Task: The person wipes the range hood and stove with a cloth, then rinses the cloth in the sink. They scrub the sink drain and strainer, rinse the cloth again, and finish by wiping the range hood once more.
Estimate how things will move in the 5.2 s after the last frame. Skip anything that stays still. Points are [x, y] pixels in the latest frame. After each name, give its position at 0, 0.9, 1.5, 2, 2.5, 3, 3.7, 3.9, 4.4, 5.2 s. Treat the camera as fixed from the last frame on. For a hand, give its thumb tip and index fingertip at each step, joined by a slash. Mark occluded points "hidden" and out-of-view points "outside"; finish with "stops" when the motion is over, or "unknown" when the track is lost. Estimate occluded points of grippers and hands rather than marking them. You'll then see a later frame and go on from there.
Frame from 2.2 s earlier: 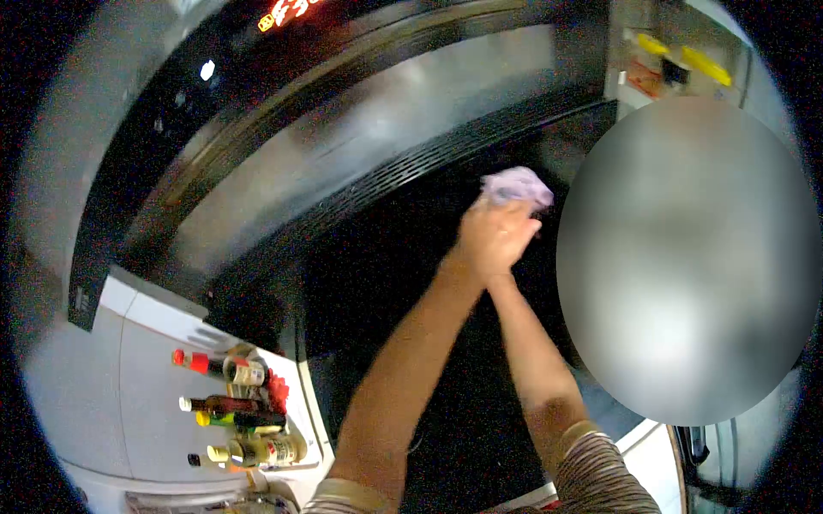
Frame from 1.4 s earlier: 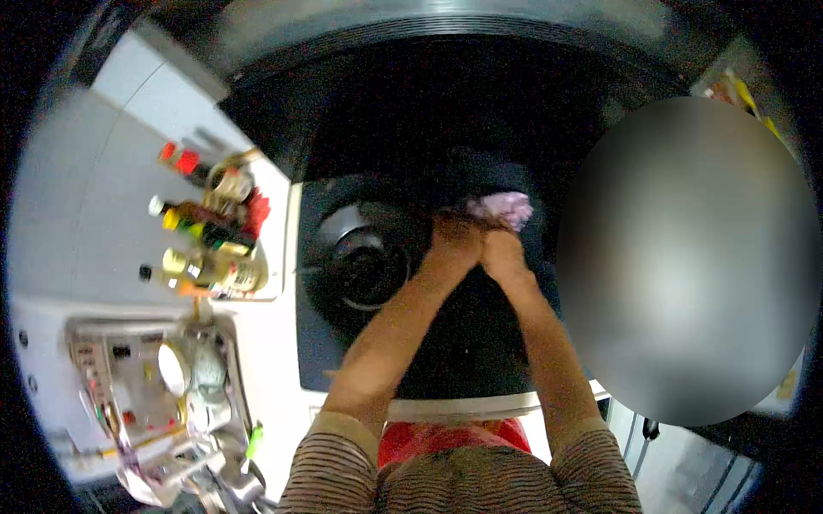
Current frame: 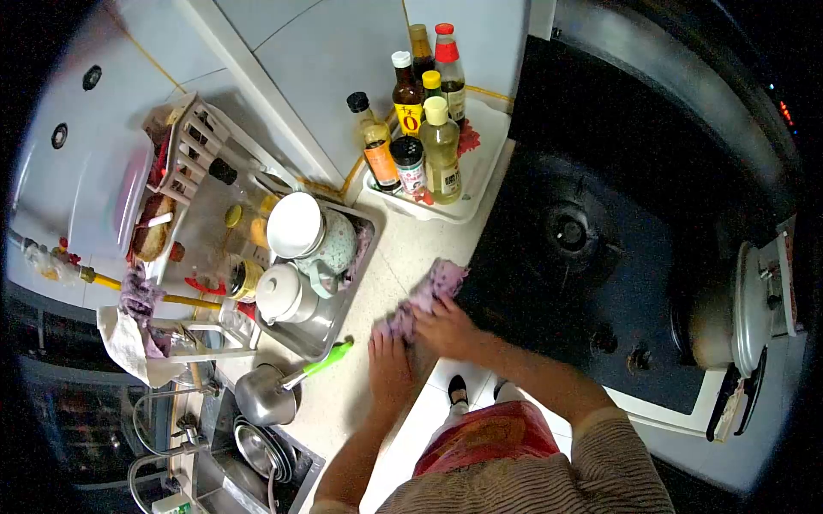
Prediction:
purple cleaning cloth: [423, 297] [534, 306] [639, 315] [690, 385] [682, 400] [720, 374] hidden hidden hidden outside
left hand: [409, 339]/[396, 323] [518, 346]/[524, 332] [626, 335]/[636, 313] [671, 412]/[686, 384] [663, 430]/[679, 408] [700, 402]/[713, 384] [713, 351]/[714, 335] [705, 375]/[706, 360] [667, 435]/[669, 418] outside
right hand: [424, 334]/[414, 319] [537, 338]/[539, 316] [626, 337]/[637, 315] [679, 404]/[689, 391] [681, 414]/[688, 402] [712, 387]/[719, 376] [722, 302]/[720, 295] [723, 329]/[723, 321] [673, 433]/[674, 420] outside

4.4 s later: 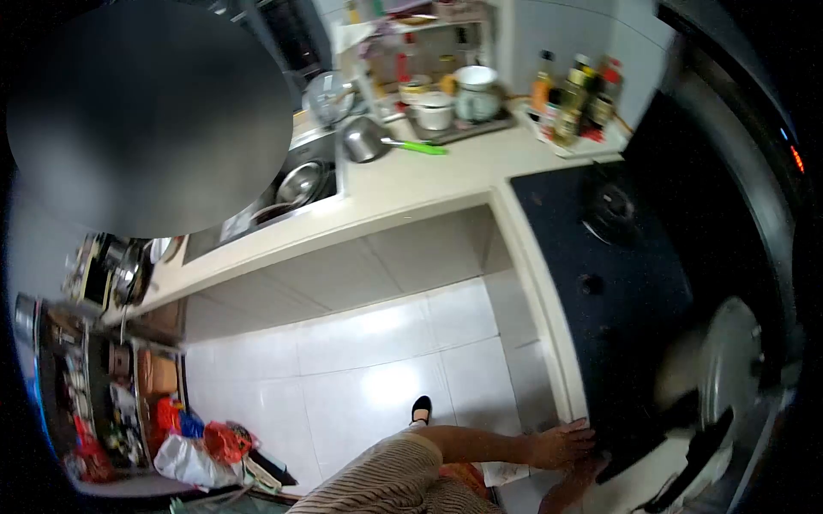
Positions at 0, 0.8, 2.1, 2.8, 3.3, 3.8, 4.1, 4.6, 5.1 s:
purple cleaning cloth: hidden [327, 236] [217, 249] stops
left hand: [571, 467]/[587, 452] [303, 249]/[302, 240] [208, 238]/[206, 239] stops
right hand: [585, 454]/[594, 445] [311, 253]/[308, 233] [245, 230]/[246, 228] [256, 237]/[258, 239] stops

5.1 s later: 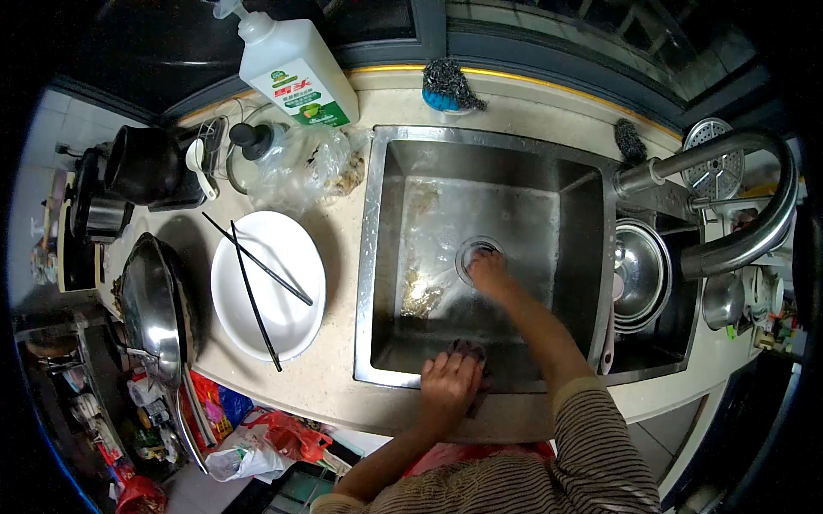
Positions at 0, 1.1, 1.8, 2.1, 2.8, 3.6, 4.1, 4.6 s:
purple cleaning cloth: [469, 353] [469, 360] [365, 226] [354, 232] stops
round metal sink strainer: [480, 260] [481, 259] [479, 258] [479, 260] [478, 261] [473, 274] [463, 289] [488, 294]
left hand: [479, 366]/[473, 355] [479, 365]/[471, 361] [384, 251]/[361, 236] [424, 290]/[411, 260] [472, 288]/[463, 262] [460, 291]/[457, 260] [447, 308]/[446, 277] [406, 268]/[374, 246]
right hand: [475, 271]/[475, 265] [472, 283]/[478, 271] [468, 288]/[481, 271] [470, 290]/[482, 268] [483, 285]/[486, 262] [472, 303]/[478, 264] [468, 318]/[478, 268] [481, 327]/[506, 269]

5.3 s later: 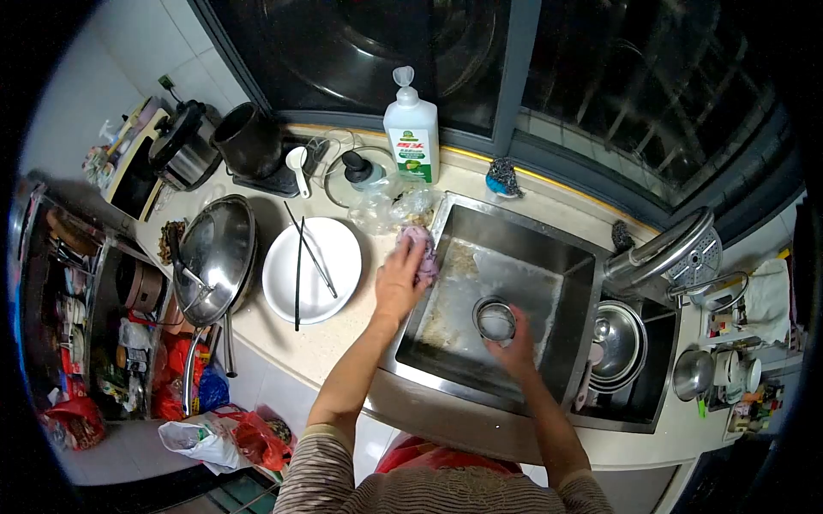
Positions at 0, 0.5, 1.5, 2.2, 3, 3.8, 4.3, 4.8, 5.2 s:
purple cleaning cloth: [418, 252] [363, 310] [387, 324] stops
round metal sink strainer: [496, 321] [499, 316] [490, 320] [414, 276] [392, 282] [392, 294] [393, 296] [442, 297] [479, 311]
clear plastic bag of food scraps: [396, 208] [396, 208] [412, 261] [410, 264] [402, 253] [404, 258] [408, 264] [405, 273] [411, 275]
left hand: [422, 273]/[414, 246] [406, 276]/[399, 249] [389, 265]/[394, 243] [373, 299]/[384, 244] [369, 285]/[366, 235] [369, 289]/[366, 242] [370, 300]/[364, 252] [374, 300]/[363, 256] [410, 315]/[387, 276]
right hand: [490, 340]/[512, 307] [487, 335]/[514, 300] [481, 338]/[504, 302] [414, 294]/[420, 255] [396, 297]/[394, 260] [393, 307]/[390, 268] [393, 317]/[388, 281] [461, 288]/[445, 291] [492, 308]/[478, 306]

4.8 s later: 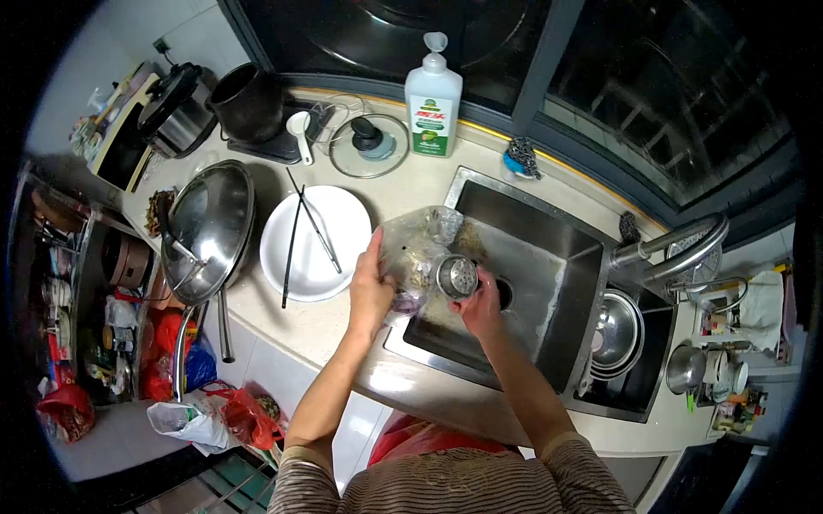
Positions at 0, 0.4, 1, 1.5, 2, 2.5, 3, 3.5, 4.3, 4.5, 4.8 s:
round metal sink strainer: [458, 276] [487, 291] [513, 289] [523, 293] [523, 298] [517, 294] [470, 271] [423, 237] [464, 200] [469, 229] [417, 260]
clear plastic bag of food scraps: [417, 249] [424, 251] [425, 254] [425, 254] [428, 253] [417, 246] [420, 247] [409, 267] [414, 238] stops
left hand: [387, 277]/[379, 230] [426, 294]/[405, 252] [517, 317]/[525, 293] [524, 314]/[530, 306] [463, 285]/[456, 280] [407, 244]/[403, 231] [409, 260]/[398, 241] [398, 248]/[403, 226] [406, 248]/[402, 228] [396, 257]/[396, 242] [392, 247]/[392, 231]
right hand: [478, 267]/[461, 270] [501, 289]/[487, 286] [517, 299]/[504, 290] [542, 288]/[522, 284] [542, 291]/[524, 286] [537, 289]/[516, 273] [489, 263]/[468, 249] [438, 232]/[425, 210] [485, 193]/[470, 181] [484, 229]/[473, 206] [417, 266]/[415, 241]

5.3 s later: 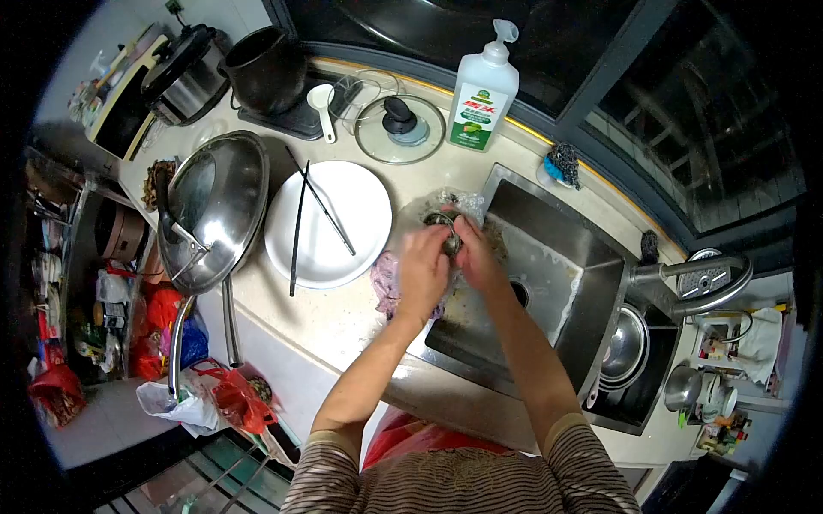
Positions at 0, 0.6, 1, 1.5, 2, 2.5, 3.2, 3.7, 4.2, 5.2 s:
round metal sink strainer: [442, 233] [439, 237] [440, 232] [438, 235] [440, 239] [449, 241] [452, 251] [480, 251] [528, 296] [498, 303]
clear plastic bag of food scraps: [438, 220] [426, 230] [416, 241] [415, 244] [417, 242] [427, 241] [435, 241] [435, 242] [457, 250] [447, 256]
left hand: [441, 253]/[446, 233] [439, 262]/[444, 229] [429, 264]/[436, 247] [430, 263]/[430, 255] [426, 265]/[426, 261] [419, 272]/[422, 250] [428, 275]/[442, 245] [422, 274]/[422, 258] [473, 288]/[475, 286] [488, 298]/[487, 287]
right hand: [461, 218]/[446, 209] [453, 216]/[437, 207] [446, 216]/[435, 203] [448, 219]/[431, 205] [452, 227]/[434, 212] [456, 228]/[444, 211] [465, 233]/[452, 220] [506, 232]/[477, 229] [544, 286]/[526, 283] [520, 279]/[493, 285]

